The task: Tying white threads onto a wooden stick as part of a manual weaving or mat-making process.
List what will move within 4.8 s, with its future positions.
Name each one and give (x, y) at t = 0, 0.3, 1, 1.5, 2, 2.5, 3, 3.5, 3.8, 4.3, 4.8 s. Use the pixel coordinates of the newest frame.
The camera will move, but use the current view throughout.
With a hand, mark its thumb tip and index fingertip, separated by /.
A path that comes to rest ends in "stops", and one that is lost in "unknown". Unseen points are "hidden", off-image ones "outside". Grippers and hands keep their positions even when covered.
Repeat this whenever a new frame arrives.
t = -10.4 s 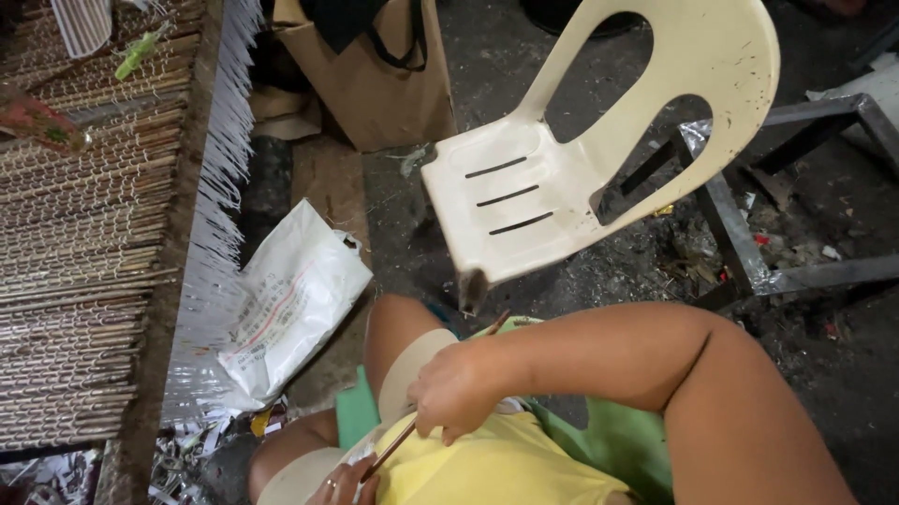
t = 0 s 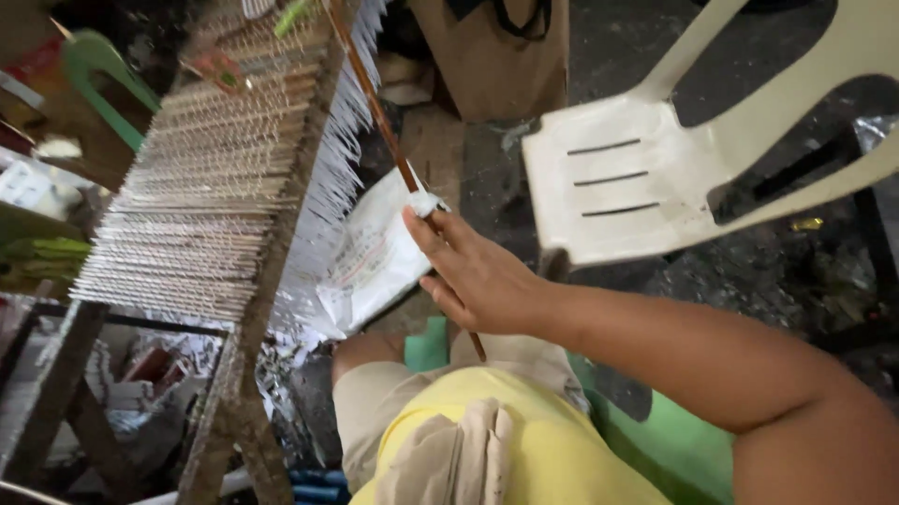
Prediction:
long brown wooden stick: (400, 161) (390, 178) (416, 133) (256, 245) (363, 226) (473, 256) (458, 245) (398, 270) (400, 267) (393, 270) (395, 260)
bundle of white threads: (423, 203) (411, 215) (436, 215) (404, 277) (396, 288) (403, 312) (453, 286) (430, 299) (438, 298) (441, 293) (448, 300)
right hand: (425, 280)/(402, 211) (420, 284)/(396, 223) (431, 285)/(418, 221) (443, 251)/(446, 226) (424, 325)/(441, 312) (438, 279)/(432, 260) (443, 257)/(446, 242) (426, 274)/(433, 258) (427, 273)/(437, 254) (423, 270)/(433, 256) (418, 254)/(424, 249)

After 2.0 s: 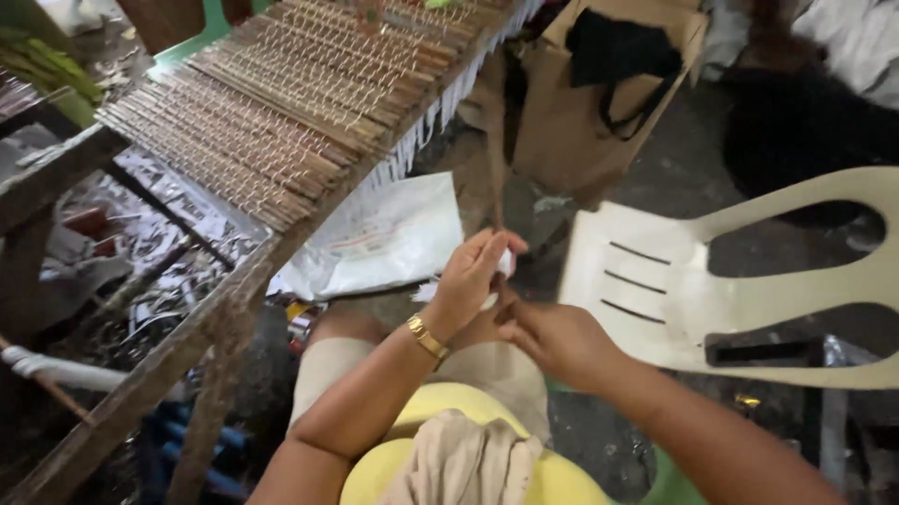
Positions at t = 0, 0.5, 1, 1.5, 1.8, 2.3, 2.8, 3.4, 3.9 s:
long brown wooden stick: (497, 210) (594, 285) (573, 269) (511, 263) (514, 262) (514, 261) (523, 254) (506, 248) (494, 241)
bundle of white threads: (494, 278) (502, 302) (554, 302) (527, 303) (534, 305) (539, 302) (551, 311) (523, 298) (536, 295)
left hand: (500, 231)/(519, 240) (509, 264)/(528, 245) (413, 210)/(431, 210) (544, 291)/(541, 279) (537, 293)/(535, 287) (533, 288)/(535, 289) (451, 261)/(461, 243) (513, 263)/(525, 271) (525, 294)/(531, 291)
right hand: (507, 323)/(516, 319) (557, 289)/(555, 271) (563, 273)/(563, 262) (555, 279)/(552, 269) (554, 280)/(559, 268) (545, 275)/(550, 268) (552, 260)/(545, 258) (549, 270)/(554, 265) (534, 284)/(545, 271)

